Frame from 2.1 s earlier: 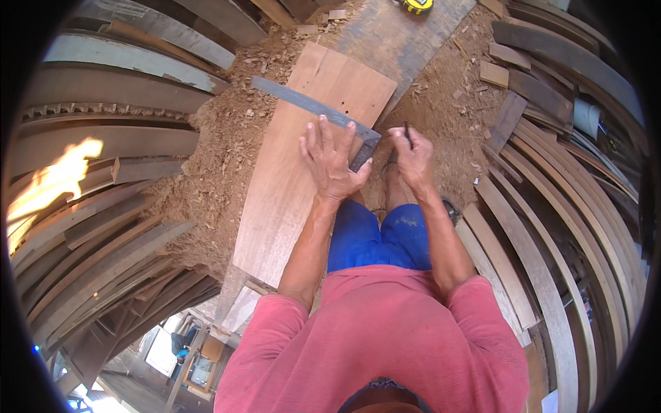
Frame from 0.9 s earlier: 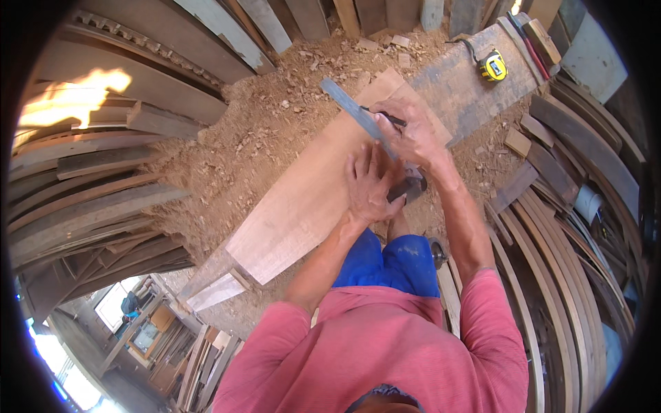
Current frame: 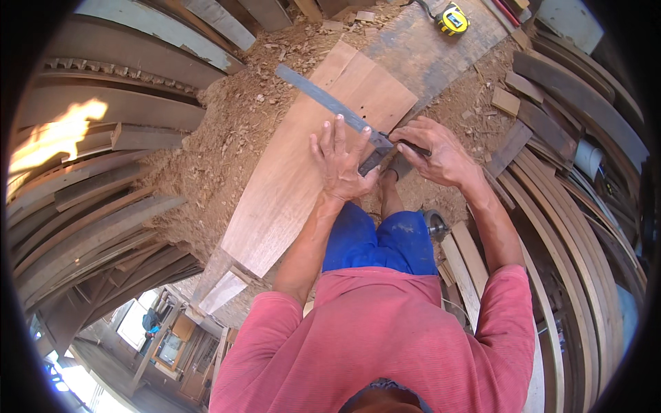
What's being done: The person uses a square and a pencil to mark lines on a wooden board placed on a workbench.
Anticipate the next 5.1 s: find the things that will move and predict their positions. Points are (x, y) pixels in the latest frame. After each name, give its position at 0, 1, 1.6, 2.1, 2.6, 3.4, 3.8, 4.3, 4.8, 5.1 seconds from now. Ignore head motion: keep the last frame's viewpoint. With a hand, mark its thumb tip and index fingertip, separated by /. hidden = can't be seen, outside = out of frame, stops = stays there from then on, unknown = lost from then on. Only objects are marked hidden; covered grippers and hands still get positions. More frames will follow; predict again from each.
metal try square: (346, 114) (346, 114) (341, 110) (343, 111) (345, 115) (346, 114) (345, 112) (348, 115) (517, 178) (396, 165)
dark pencil: (411, 147) (417, 156) (376, 120) (378, 115) (418, 158) (423, 163) (406, 150) (388, 153) (389, 176) (389, 192)
left hand: (375, 171)/(369, 131) (373, 169)/(368, 130) (376, 171)/(368, 133) (377, 173)/(368, 134) (372, 170)/(367, 131) (371, 165)/(366, 126) (372, 165)/(367, 126) (371, 165)/(365, 125) (294, 156)/(263, 135) (305, 161)/(273, 138)
right hand: (403, 149)/(397, 138) (410, 156)/(406, 146) (362, 119)/(357, 108) (369, 118)/(363, 110) (409, 157)/(404, 146) (409, 158)/(407, 145) (393, 147)/(390, 136) (378, 151)/(378, 150) (496, 187)/(489, 182) (384, 159)/(374, 162)

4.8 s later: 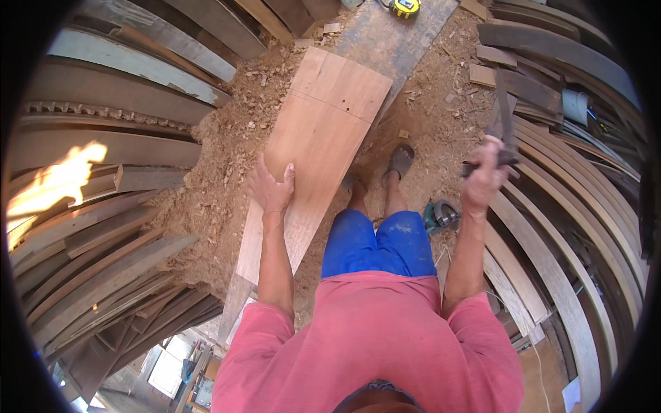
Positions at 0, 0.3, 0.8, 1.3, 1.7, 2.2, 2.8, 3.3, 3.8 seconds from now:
wide wooden board: (307, 160) (313, 164) (313, 191) (269, 166) (267, 170) (316, 200) (333, 199) (300, 219) (249, 155)
metal try square: (507, 129) (392, 156) (395, 190) (407, 165) (432, 148) (463, 95) hidden hidden hidden
dark pencil: (386, 164) (390, 178) (396, 205) (403, 197) (427, 182) (467, 112) (459, 102) hidden hidden
left hand: (292, 168)/(259, 154) (304, 170)/(269, 154) (332, 247)/(311, 199) (258, 195)/(235, 189) (262, 201)/(245, 182) (338, 233)/(340, 208) (366, 240)/(365, 238) (303, 241)/(297, 231) (236, 181)/(222, 165)
right hand: (491, 143)/(482, 142) (379, 152)/(370, 158) (383, 187)/(374, 190) (389, 176)/(379, 183) (417, 156)/(403, 162) (452, 90)/(449, 100) (440, 103)/(442, 107) (451, 153)/(450, 158) (405, 201)/(406, 209)

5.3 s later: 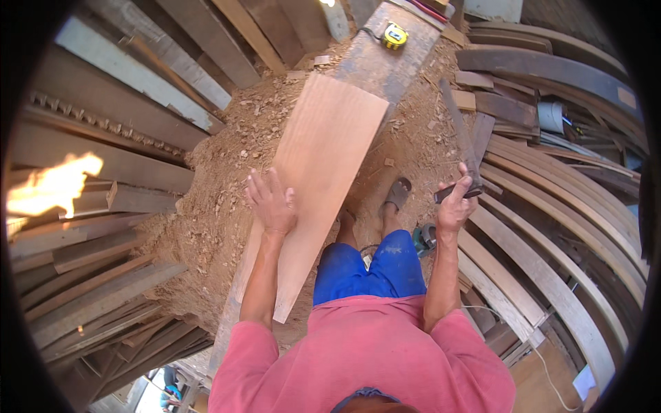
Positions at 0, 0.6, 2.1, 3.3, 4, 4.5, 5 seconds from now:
metal try square: (465, 150) (369, 144) (344, 117) (344, 117) (343, 116) (327, 115) (330, 110)
dark pencil: hidden hidden (389, 144) (391, 142) (436, 131) (342, 93) (344, 89)
left hand: (293, 191)/(269, 169) (352, 166)/(330, 140) (369, 158)/(363, 120) (370, 159)/(364, 120) (377, 160)/(367, 120) (379, 165)/(364, 133) (384, 165)/(373, 131)
right hand: (467, 174)/(457, 170) (402, 162)/(403, 165) (373, 143)/(371, 144) (373, 143)/(371, 144) (428, 123)/(421, 122) (338, 95)/(333, 89) (338, 92)/(331, 90)

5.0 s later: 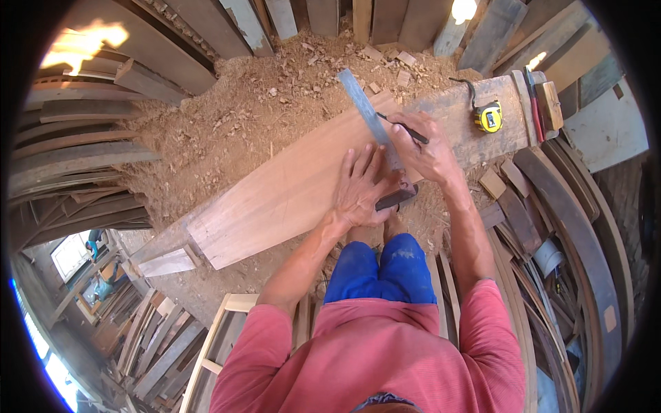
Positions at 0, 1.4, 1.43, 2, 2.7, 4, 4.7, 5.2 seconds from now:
metal try square: (376, 126) (379, 143) (379, 141) (375, 127) (381, 143) stops
dark pencil: (404, 129) (433, 197) (430, 193) (393, 119) (413, 200) (408, 197) (444, 209) (425, 188)
right hand: (396, 129)/(391, 119) (428, 199)/(426, 185) (425, 195)/(423, 181) (388, 119)/(385, 108) (401, 191)/(394, 190) (397, 187)/(389, 193) (441, 197)/(436, 189) (422, 182)/(415, 179)

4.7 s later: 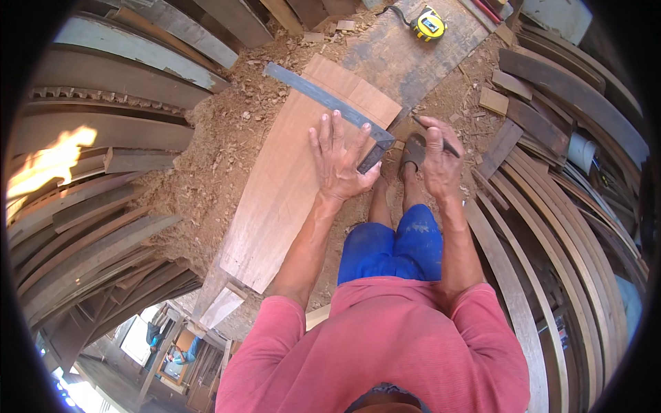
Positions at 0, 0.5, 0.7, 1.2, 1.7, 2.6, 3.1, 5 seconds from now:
metal try square: (344, 109) (346, 108) (345, 110) (380, 85) (398, 20) (383, 20) (385, 18) (494, 32)
dark pencil: (437, 137) (405, 125) (418, 128) (442, 123) outside outside outside hidden
left hand: (374, 166)/(370, 123) (375, 165)/(371, 125) (375, 166)/(370, 126) (368, 148)/(345, 114) (320, 98)/(309, 80) (325, 98)/(318, 81) (327, 98)/(320, 81) (363, 189)/(331, 144)
right hand: (425, 127)/(420, 122) (397, 120)/(392, 122) (402, 128)/(413, 137) (430, 116)/(422, 115) outside/(451, 8) outside outside (471, 63)/(485, 56)

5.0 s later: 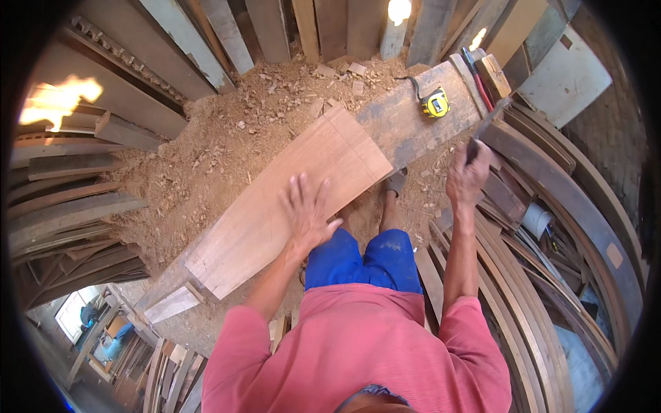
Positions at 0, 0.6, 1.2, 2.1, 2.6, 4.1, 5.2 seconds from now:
wide wooden board: (287, 198) (283, 203) (270, 195) (267, 187) (288, 209) (283, 177) (259, 195)
metal try square: (485, 124) (487, 100) (365, 129) (386, 108) (387, 101) (392, 102) (359, 169)
dark pencil: hidden (463, 105) hidden hidden hidden (430, 137) (367, 216)
yellow tape measure: (436, 104) (436, 104) (436, 104) (436, 104) (435, 96) (448, 116) (448, 116)
left hand: (337, 224)/(321, 180) (274, 254)/(273, 214) (242, 231)/(241, 206) (238, 225)/(237, 202) (270, 260)/(273, 221) (255, 167)/(248, 168) (317, 196)/(318, 178)
right hand: (458, 144)/(470, 140) (460, 112)/(469, 109) (393, 155)/(393, 153) (397, 145)/(395, 146) (416, 106)/(439, 83) (402, 138)/(442, 136) (354, 219)/(345, 203)

